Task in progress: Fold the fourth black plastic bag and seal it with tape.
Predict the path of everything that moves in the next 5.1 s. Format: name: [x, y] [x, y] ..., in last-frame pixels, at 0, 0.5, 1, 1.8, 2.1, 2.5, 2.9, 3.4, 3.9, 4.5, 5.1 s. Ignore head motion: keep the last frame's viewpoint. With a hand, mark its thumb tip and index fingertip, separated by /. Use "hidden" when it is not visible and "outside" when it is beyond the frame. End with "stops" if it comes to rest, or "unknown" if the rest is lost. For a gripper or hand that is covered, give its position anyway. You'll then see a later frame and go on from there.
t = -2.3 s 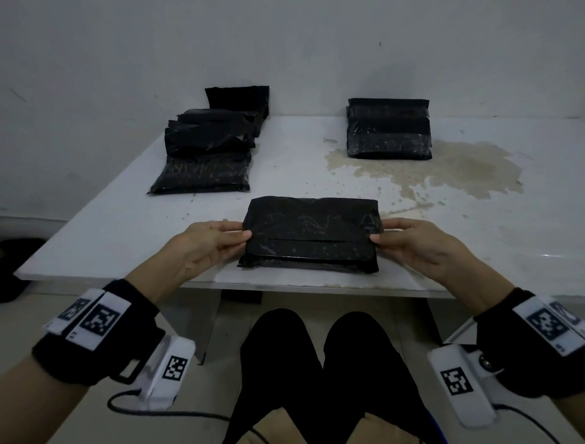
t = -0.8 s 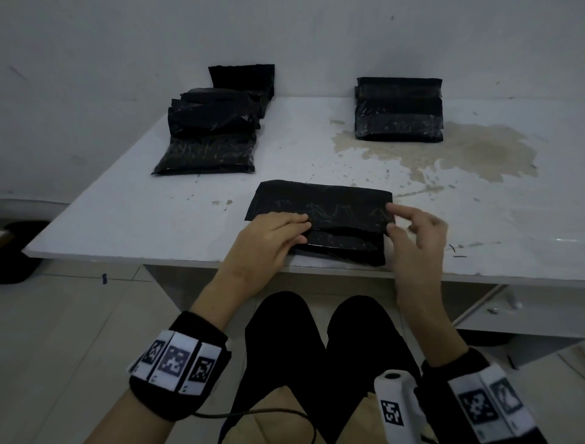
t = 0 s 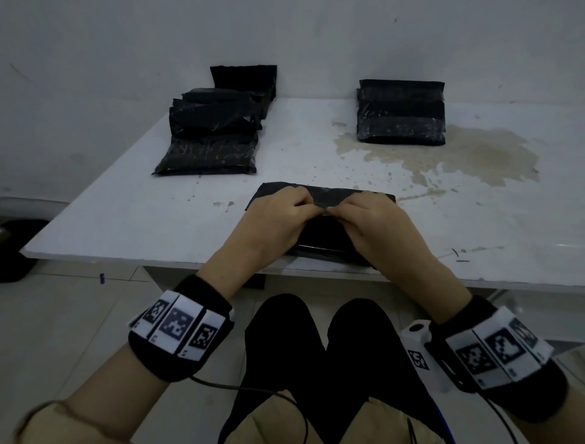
black plastic bag: [322, 224] [323, 222] [323, 223] [322, 223] [321, 224] [321, 224] [322, 221] [318, 222] [323, 219] [371, 205] [410, 196]
left hand: [312, 215]/[318, 216] [285, 219]/[295, 220] [278, 232]/[289, 209] [289, 260]/[317, 238] [287, 262]/[317, 234] [295, 260]/[322, 238] [304, 266]/[318, 243] [280, 208]/[280, 181] [318, 240]/[313, 232] [365, 234]/[367, 217] [416, 205]/[400, 206]
right hand: [343, 220]/[330, 215] [349, 231]/[332, 228] [337, 245]/[333, 216] [356, 239]/[361, 219] [392, 218]/[399, 199] [397, 229]/[386, 223] [322, 241]/[325, 231] [327, 246]/[326, 226] [327, 244]/[330, 224] [384, 236]/[378, 218] outside/[552, 197]

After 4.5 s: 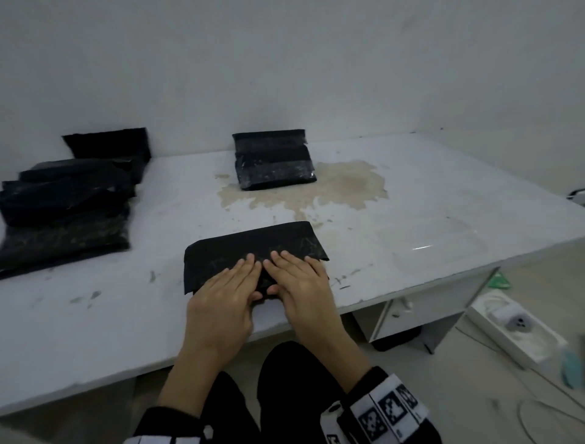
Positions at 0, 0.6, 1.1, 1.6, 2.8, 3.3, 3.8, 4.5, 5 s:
black plastic bag: [255, 256] [288, 238] [289, 235] [288, 236] [288, 237] [290, 238] [291, 240] [288, 239] [282, 229]
clear tape strip: [402, 249] [402, 249] [376, 240] [376, 243] [392, 216] [301, 184] [269, 182] [303, 209] [294, 212]
left hand: [253, 288]/[255, 268] [292, 247]/[285, 248] [293, 245]/[286, 246] [294, 246]/[285, 243] [292, 247]/[286, 242] [294, 264]/[292, 256] [279, 231]/[288, 248] [275, 215]/[260, 193] [262, 231]/[274, 241]
right hand: [275, 283]/[266, 266] [419, 208]/[396, 211] [382, 214]/[356, 214] [373, 223]/[358, 212] [396, 168]/[396, 172] [287, 125]/[292, 102] [289, 136]/[309, 124] [349, 169]/[361, 175] [350, 192]/[355, 200]

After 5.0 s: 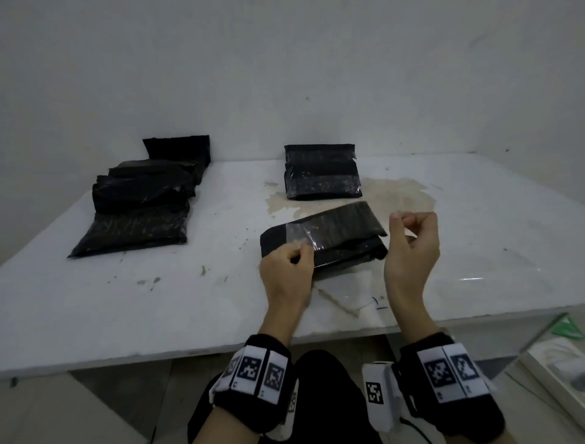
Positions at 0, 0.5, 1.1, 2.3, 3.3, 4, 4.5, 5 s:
black plastic bag: [324, 242] [325, 252] stops
clear tape strip: [336, 227] [336, 245] [325, 241] [326, 252] [326, 256] stops
left hand: [304, 241]/[315, 253] [305, 247]/[312, 258] [290, 241]/[295, 265] [277, 249]/[276, 251] [278, 253]/[273, 250] [281, 253]/[276, 253] stops
right hand: [396, 213]/[401, 222] [398, 234]/[394, 245] [379, 231]/[383, 248] [379, 239]/[383, 252] [381, 243]/[387, 256] [382, 244]/[391, 250] [341, 248]/[336, 246] [364, 251]/[371, 238]

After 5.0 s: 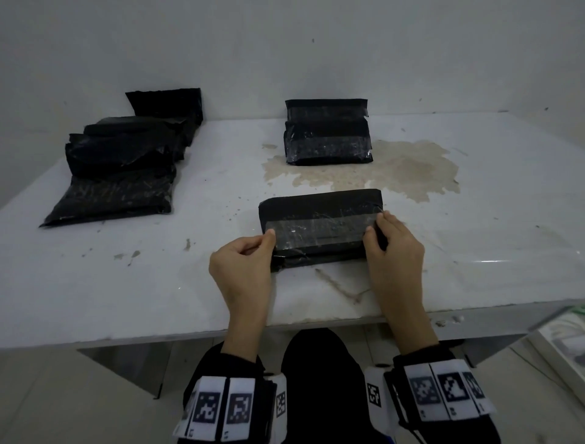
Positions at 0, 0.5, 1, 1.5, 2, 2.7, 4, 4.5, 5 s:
left hand: [271, 226]/[269, 229] [272, 224]/[272, 236] [257, 227]/[262, 244] [255, 232]/[269, 240] [293, 231]/[269, 254] [274, 220]/[267, 242] [307, 235]/[274, 256] [282, 208]/[270, 251] [305, 217]/[272, 243]
right hand: [371, 226]/[380, 211] [371, 226]/[379, 212] [372, 227]/[381, 212] [382, 218]/[387, 202] [363, 228]/[391, 197] [372, 217]/[384, 197] [335, 230]/[377, 213] [375, 202]/[385, 212] [329, 219]/[373, 211]

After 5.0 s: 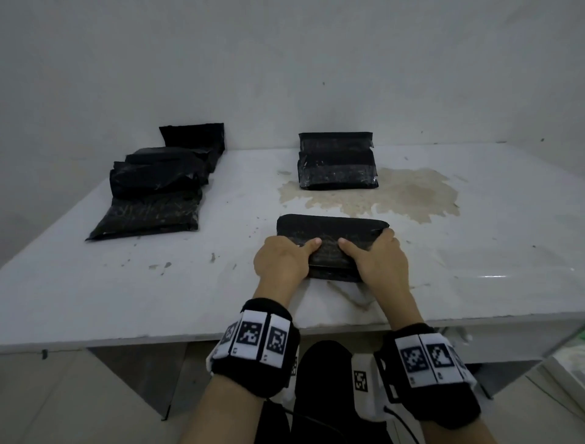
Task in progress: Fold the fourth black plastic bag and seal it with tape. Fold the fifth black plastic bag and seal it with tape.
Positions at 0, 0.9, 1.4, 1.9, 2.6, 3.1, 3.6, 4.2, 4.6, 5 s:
black plastic bag: [332, 247] [326, 248] [323, 246] [322, 246] [336, 152] [338, 172] stops
clear tape strip: [330, 252] [326, 252] [326, 252] [326, 253] [337, 167] [340, 184] [343, 184] stops
black plastic bag: [153, 201] [153, 201] [153, 201] [153, 201] [153, 201] [153, 201] [153, 201] [153, 201] [161, 200] [166, 193]
left hand: [318, 235]/[287, 258] [300, 233]/[291, 250] [317, 234]/[289, 256] [284, 229]/[286, 252] [302, 165]/[300, 174] [298, 186]/[299, 189] [302, 189]/[305, 191] [220, 158]/[222, 172] [140, 197]/[106, 192] [143, 193]/[141, 202]
right hand: [340, 237]/[379, 231] [346, 241]/[370, 232] [340, 231]/[376, 243] [385, 230]/[375, 249] [380, 168]/[380, 167] [376, 182]/[376, 187] [387, 178]/[383, 183] [283, 148]/[295, 136] [195, 193]/[200, 202] [194, 172]/[220, 179]

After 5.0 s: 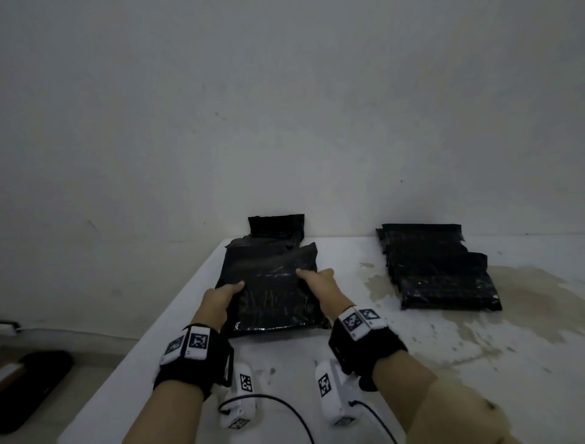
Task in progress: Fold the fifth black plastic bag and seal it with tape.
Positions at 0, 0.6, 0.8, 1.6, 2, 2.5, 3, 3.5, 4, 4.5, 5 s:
black plastic bag: [271, 291] [410, 440] [404, 443] [401, 420] [399, 415] [442, 434] [438, 394] [453, 404] [436, 395] [430, 397] [433, 400]
left hand: [248, 289]/[242, 295] [351, 377]/[355, 383] [344, 384]/[342, 377] [328, 339]/[324, 315] [329, 346]/[328, 322] [337, 324]/[334, 320] [334, 311]/[343, 310] [348, 334]/[350, 317] [338, 291]/[349, 275] [332, 297]/[343, 296] [350, 295]/[351, 286]
right hand: [295, 270]/[314, 275] [438, 388]/[424, 377] [435, 372]/[432, 403] [439, 326]/[440, 324] [440, 334]/[444, 316] [510, 335]/[525, 335] [516, 306]/[505, 310] [531, 324]/[528, 325] [483, 299]/[484, 295] [490, 308]/[481, 314] [470, 313]/[474, 309]

